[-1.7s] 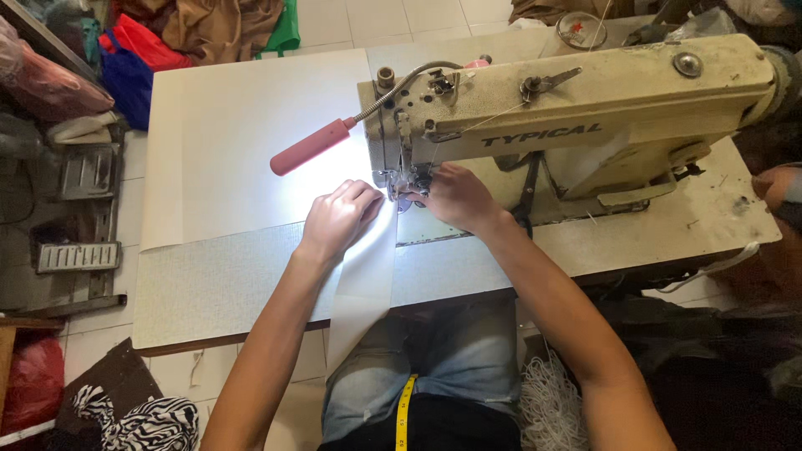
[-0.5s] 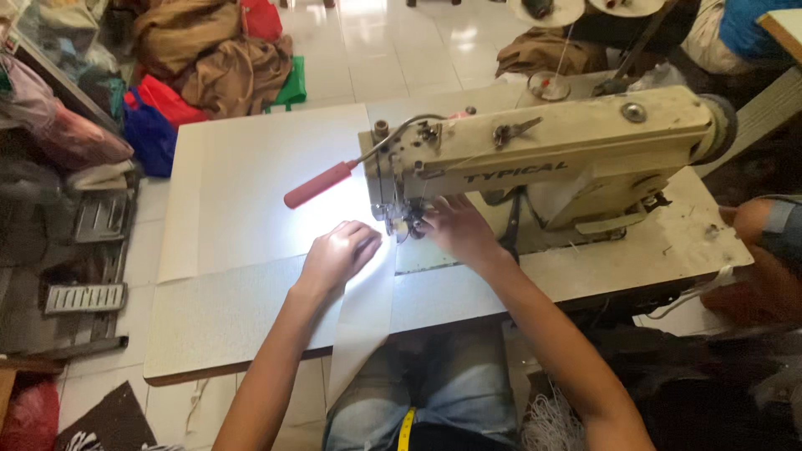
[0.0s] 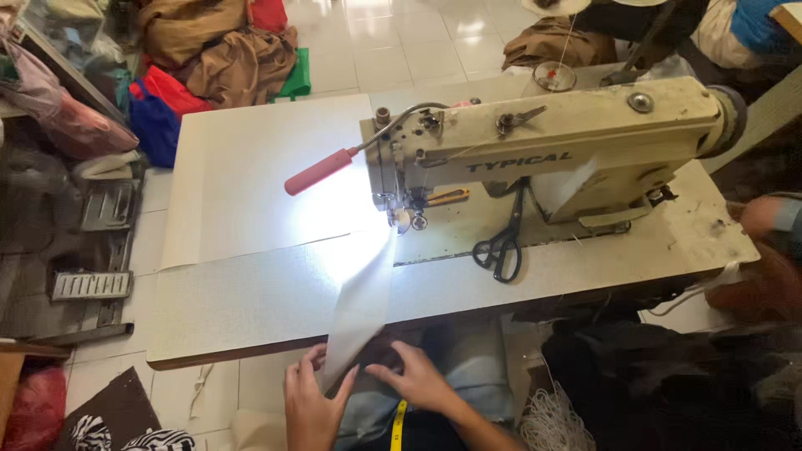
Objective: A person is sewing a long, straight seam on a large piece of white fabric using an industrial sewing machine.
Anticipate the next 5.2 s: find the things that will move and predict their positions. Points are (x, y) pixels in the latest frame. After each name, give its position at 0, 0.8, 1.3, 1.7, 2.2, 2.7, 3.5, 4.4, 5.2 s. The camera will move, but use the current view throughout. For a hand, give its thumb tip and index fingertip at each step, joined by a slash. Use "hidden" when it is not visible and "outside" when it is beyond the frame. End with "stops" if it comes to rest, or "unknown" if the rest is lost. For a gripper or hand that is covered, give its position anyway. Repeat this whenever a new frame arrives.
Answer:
large white fabric piece: (283, 194) (278, 194) (274, 194) (271, 200) (260, 198) (275, 288) (273, 320) (274, 327) (266, 318)
left hand: (356, 370)/(322, 344) outside/(379, 448) (338, 446)/(352, 421) (246, 263)/(236, 230) (221, 247)/(221, 246) (392, 401)/(400, 386) (386, 230)/(368, 224) (385, 263)/(359, 248) (380, 304)/(366, 315)
right hand: (369, 366)/(373, 353) (422, 367)/(422, 369) (413, 382)/(414, 367) (399, 397)/(388, 374) (386, 393)/(377, 370) (411, 364)/(413, 384) (392, 379)/(382, 386) (398, 395)/(394, 381) (396, 233)/(392, 232)

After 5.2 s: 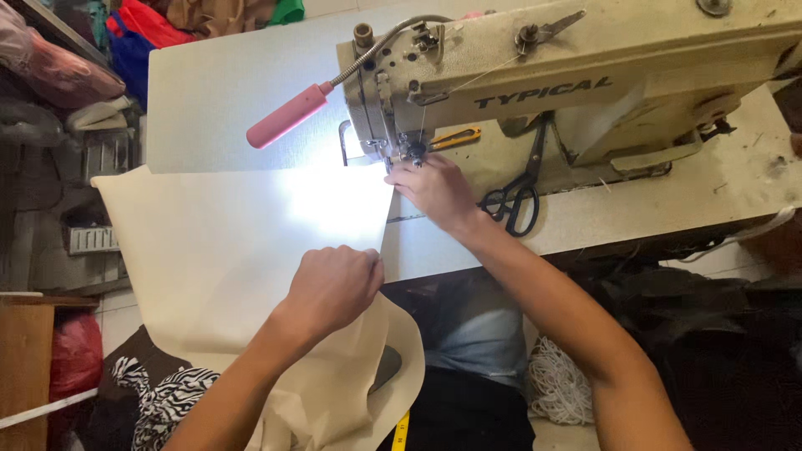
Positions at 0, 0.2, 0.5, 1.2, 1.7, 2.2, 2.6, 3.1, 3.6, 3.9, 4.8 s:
large white fabric piece: (256, 282) (255, 281) (258, 283) (263, 285) (261, 286) (264, 285) (264, 288) (257, 267) (258, 260) (259, 260) (265, 283)
left hand: (377, 264)/(364, 274) (379, 261)/(367, 269) (385, 268)/(374, 267) (403, 259)/(397, 252) (386, 245)/(390, 214) (377, 247)/(394, 215) (376, 249)/(390, 216) (374, 216)/(382, 184) (372, 205)/(380, 173) (373, 214)/(378, 188) (407, 411)/(392, 418)
right hand: (395, 182)/(391, 181) (395, 182)/(391, 185) (396, 184)/(389, 187) (400, 251)/(393, 246) (400, 257)/(391, 251) (404, 253)/(395, 250) (404, 252)/(394, 248) (397, 215)/(392, 214) (401, 214)/(392, 206) (415, 248)/(406, 233) (415, 387)/(410, 397)

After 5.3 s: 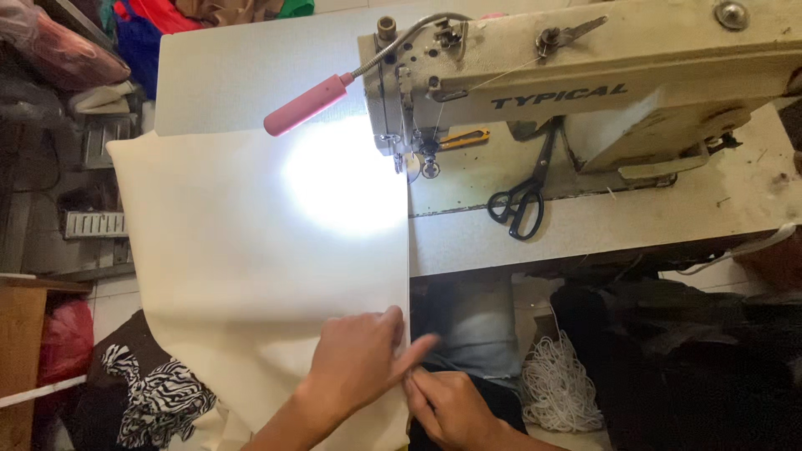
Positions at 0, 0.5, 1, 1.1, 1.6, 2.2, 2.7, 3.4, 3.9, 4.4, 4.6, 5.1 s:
large white fabric piece: (271, 273) (272, 270) (272, 268) (272, 267) (270, 264) (270, 261) (269, 264) (266, 241) (267, 209) (271, 201) (269, 208) (272, 221)
yellow utility knife: (462, 139) (464, 140) (481, 135) stops
left hand: (426, 338)/(389, 345) (413, 330)/(398, 341) (414, 331)/(400, 338) (416, 328)/(396, 337) (377, 268)/(385, 238) (371, 276)/(389, 242) (369, 286)/(392, 246) (368, 250)/(388, 213) (368, 212)/(382, 177) (364, 200)/(379, 166) (368, 215)/(372, 197) (330, 324)/(336, 315)
right hand: (406, 388)/(418, 399) (434, 203)/(440, 159) (413, 266)/(396, 261) (421, 278)/(399, 268) (418, 287)/(404, 281) (415, 284)/(404, 281) (415, 287)/(404, 284) (411, 249)/(406, 247) (406, 209)/(401, 210) (406, 206)/(398, 200) (413, 241)/(402, 225) (415, 306)/(403, 297)

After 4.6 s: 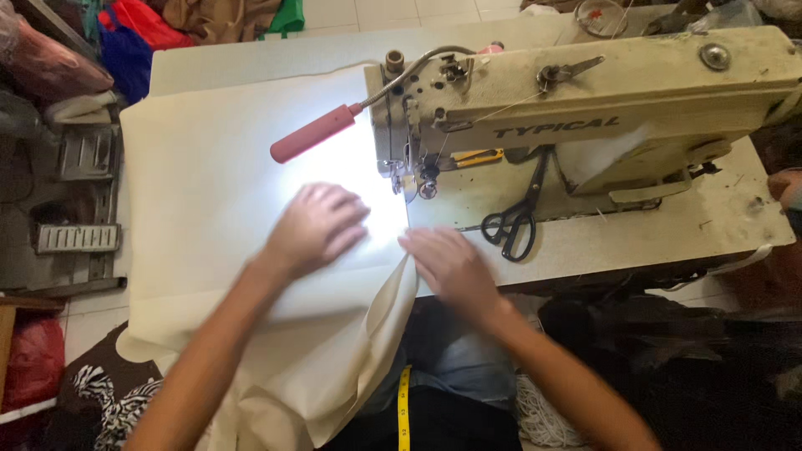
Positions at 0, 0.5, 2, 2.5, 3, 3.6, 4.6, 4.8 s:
large white fabric piece: (263, 231) (264, 241) (270, 268) (276, 258) (280, 253) (272, 251) (276, 245) (274, 232)
left hand: (364, 237)/(367, 218) (324, 348)/(330, 338) (413, 432)/(381, 427) (406, 376)/(391, 397) (390, 382)/(394, 390) (394, 382)/(396, 397) (371, 287)/(384, 258) (367, 271)/(384, 242)
right hand: (409, 263)/(399, 247) (410, 327)/(396, 317) (404, 428)/(409, 436) (422, 291)/(401, 278) (412, 283)/(401, 281) (411, 306)/(398, 302) (412, 290)/(408, 289) (408, 275)/(405, 272)

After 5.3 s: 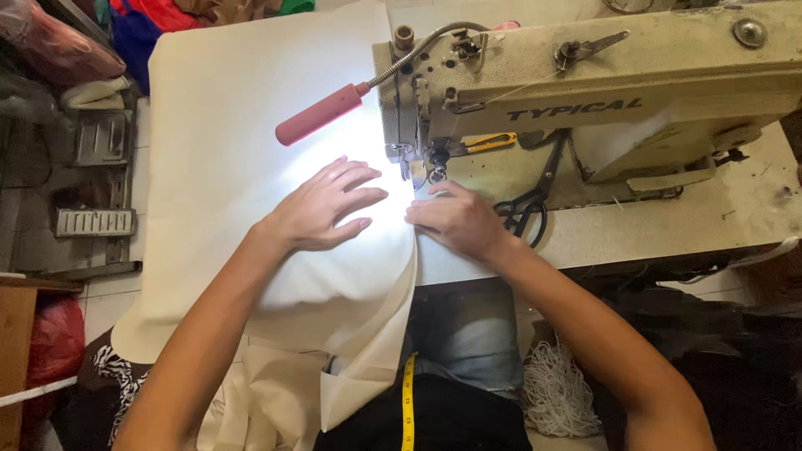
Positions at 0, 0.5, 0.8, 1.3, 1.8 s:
large white fabric piece: (273, 190) (272, 172) (271, 173) (278, 179) (281, 182)
left hand: (369, 221)/(386, 194) (366, 194)/(383, 167) (380, 232)/(382, 210) (406, 313)/(398, 321) (386, 274)/(396, 242)
right hand: (409, 224)/(408, 222) (409, 201)/(404, 198) (410, 237)/(405, 229) (422, 261)/(410, 261) (422, 285)/(412, 284)

